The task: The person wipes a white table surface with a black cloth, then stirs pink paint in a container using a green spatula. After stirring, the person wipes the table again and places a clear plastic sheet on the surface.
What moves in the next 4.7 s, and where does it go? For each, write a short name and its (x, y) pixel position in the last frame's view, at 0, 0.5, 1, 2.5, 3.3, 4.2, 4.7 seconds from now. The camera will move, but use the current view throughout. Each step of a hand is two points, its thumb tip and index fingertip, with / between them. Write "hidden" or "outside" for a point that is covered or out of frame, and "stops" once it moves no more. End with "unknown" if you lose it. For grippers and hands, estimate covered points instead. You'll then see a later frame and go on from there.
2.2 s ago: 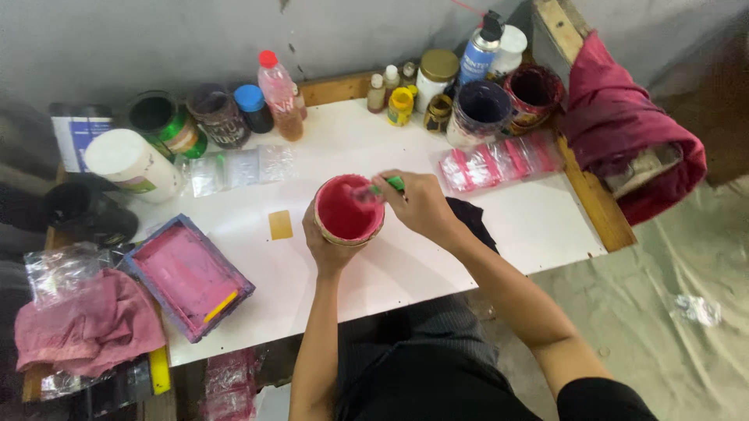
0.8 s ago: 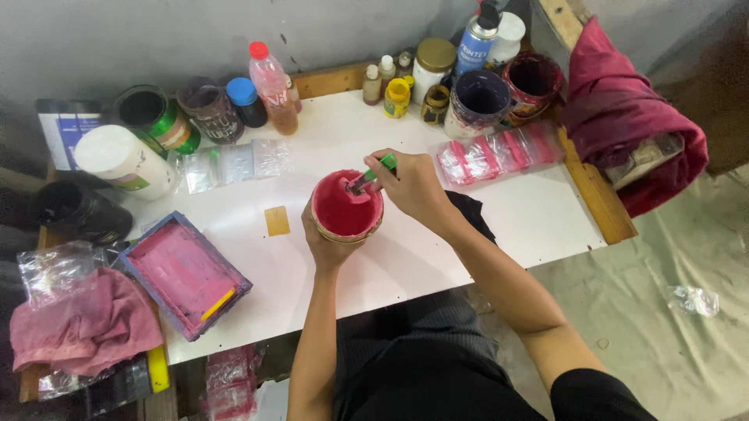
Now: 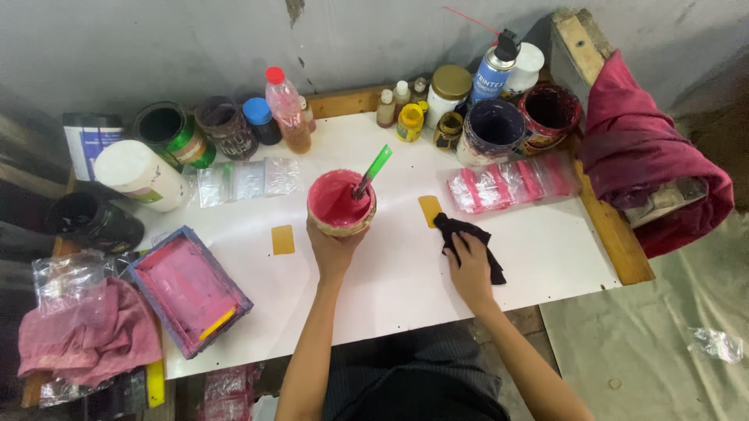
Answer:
pink paint container: (341, 202) (353, 146) (351, 130) stops
green-handled spatula: (371, 172) (383, 115) (381, 100) stops
black cloth: (470, 243) (416, 241) (400, 180) (385, 213) (333, 284) (390, 187) (323, 234)
left hand: (377, 216)/(321, 187) (380, 168)/(330, 139) (358, 161)/(329, 142) (306, 233)/(339, 219) (302, 252)/(304, 249) (292, 234)/(313, 245) (289, 234)/(311, 242)
right hand: (447, 249)/(452, 235) (402, 246)/(398, 232) (384, 179)/(391, 165) (380, 200)/(384, 185) (306, 295)/(306, 281) (386, 189)/(388, 173) (321, 239)/(311, 225)

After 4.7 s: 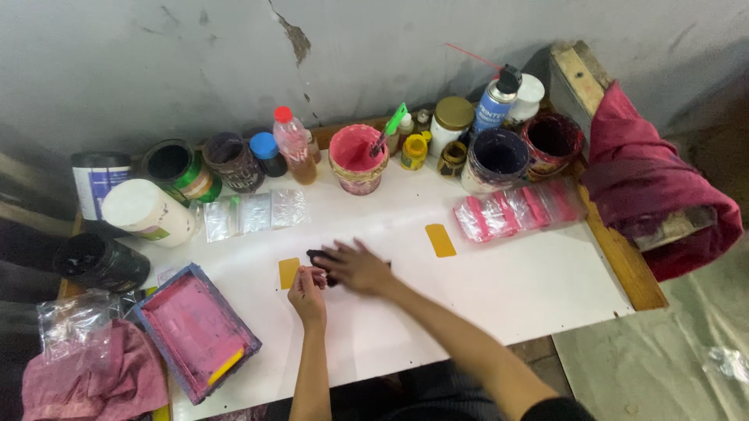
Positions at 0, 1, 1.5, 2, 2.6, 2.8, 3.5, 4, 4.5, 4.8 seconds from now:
black cloth: (335, 267) (481, 275) (384, 315) (337, 240) (428, 208) (431, 238) (449, 289) (459, 275) (403, 309) (435, 269)
left hand: (299, 266)/(321, 273) (294, 266)/(323, 264) (294, 267)/(318, 262) (292, 268)/(311, 267) (288, 273)/(309, 269) (288, 272)/(308, 268) (298, 267)/(311, 267) (300, 265)/(314, 274) (296, 266)/(312, 279) (294, 267)/(310, 287)
right hand: (331, 270)/(320, 255) (467, 275)/(476, 254) (383, 317)/(370, 299) (328, 253)/(325, 230) (418, 211)/(421, 192) (420, 245)/(424, 223) (421, 291)/(433, 265) (446, 278)/(446, 261) (385, 318)/(379, 294) (424, 271)/(416, 260)

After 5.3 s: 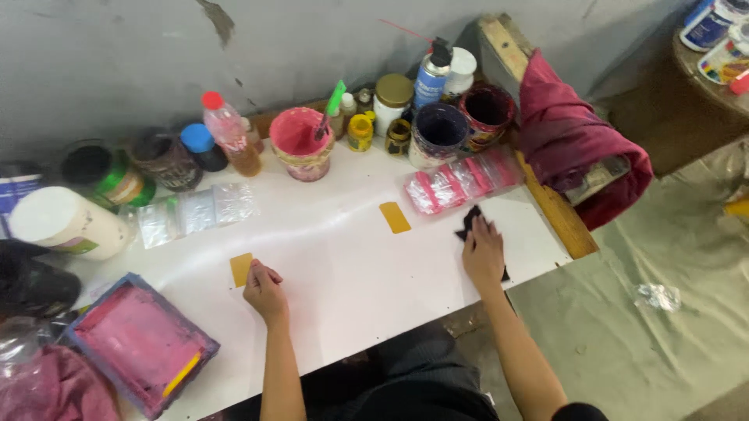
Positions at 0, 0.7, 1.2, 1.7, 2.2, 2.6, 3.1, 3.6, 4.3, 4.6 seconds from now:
black cloth: (479, 237) (524, 238) (520, 225) (441, 255) (382, 195) (362, 289) (456, 246) stops
left hand: (255, 263)/(276, 283) (256, 264)/(278, 284) (255, 266)/(277, 283) (257, 266)/(276, 281) (254, 265)/(274, 283) (261, 262)/(276, 273) (272, 260)/(272, 259) (258, 264)/(275, 278) (263, 263)/(273, 276) (205, 237)/(231, 223)
right hand: (468, 234)/(471, 219) (517, 233)/(532, 220) (517, 216)/(524, 202) (432, 255)/(435, 237) (367, 196)/(368, 179) (349, 297)/(340, 290) (369, 236)/(365, 232) (229, 212)/(227, 200) (218, 199)/(218, 195) (216, 205)/(210, 198)

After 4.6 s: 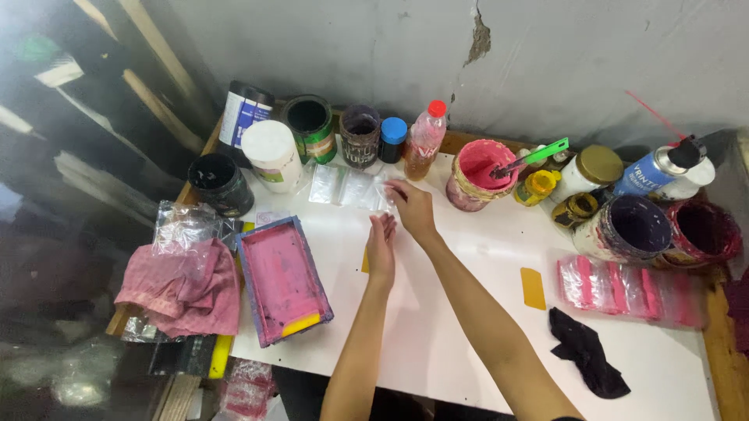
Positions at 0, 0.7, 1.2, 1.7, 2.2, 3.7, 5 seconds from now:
clear plastic sheet: (358, 189) (429, 244) (451, 263) (453, 264) (450, 265) (474, 268) (472, 276)
left hand: (371, 216)/(390, 212) (374, 228)/(373, 220) (396, 251)/(393, 254) (397, 252)/(389, 262) (365, 214)/(362, 218) (403, 196)/(367, 182) (419, 250)/(421, 252)
right hand: (388, 191)/(386, 183) (482, 267)/(478, 250) (507, 282)/(509, 273) (515, 275)/(515, 273) (542, 287)/(542, 285) (544, 291)/(539, 290) (544, 286)/(544, 282)

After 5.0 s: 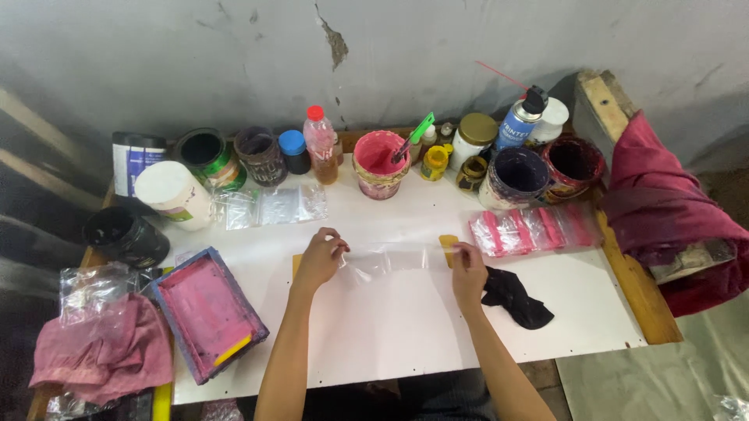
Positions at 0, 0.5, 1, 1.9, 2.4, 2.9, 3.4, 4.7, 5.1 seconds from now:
clear plastic sheet: (394, 260) (372, 229) (375, 247) (372, 243) stops
left hand: (342, 250)/(345, 251) (311, 228)/(315, 222) (322, 255)/(322, 252) (314, 251)/(317, 242) (315, 252)/(316, 243) (331, 254)/(328, 242) (335, 254)/(322, 241) stops
right hand: (457, 250)/(456, 246) (438, 223)/(434, 213) (430, 240)/(426, 230) (430, 235)/(428, 220) (427, 235)/(429, 221) (426, 239)/(431, 220) (429, 239)/(432, 223) (415, 236)/(424, 224) (415, 234)/(427, 221)

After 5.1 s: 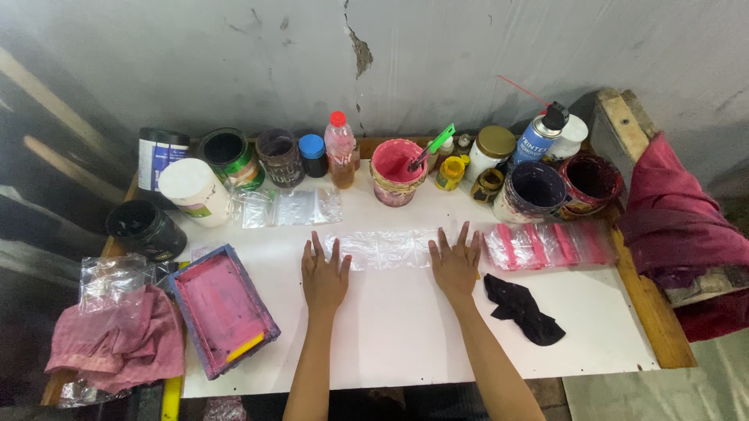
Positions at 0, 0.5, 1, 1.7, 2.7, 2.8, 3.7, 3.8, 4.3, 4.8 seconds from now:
black cloth: (522, 309) (522, 309) (536, 317) (492, 296) (472, 275) (466, 271) (466, 264) (469, 262) (471, 264) (477, 270)
left hand: (350, 255)/(337, 241) (351, 264)/(337, 251) (436, 275)/(431, 263) (425, 248)/(425, 245) (415, 250)/(407, 234) (414, 249)/(406, 233) (417, 254)/(417, 243) (417, 254)/(417, 242) (416, 254)/(417, 243) (419, 255)/(412, 235)
right hand: (430, 243)/(442, 231) (431, 255)/(446, 242) (487, 280)/(489, 273) (454, 276)/(455, 273) (440, 250)/(442, 248) (430, 247)/(430, 244) (429, 240)/(430, 237) (431, 235)/(433, 232) (432, 240)/(435, 238) (452, 241)/(455, 242)

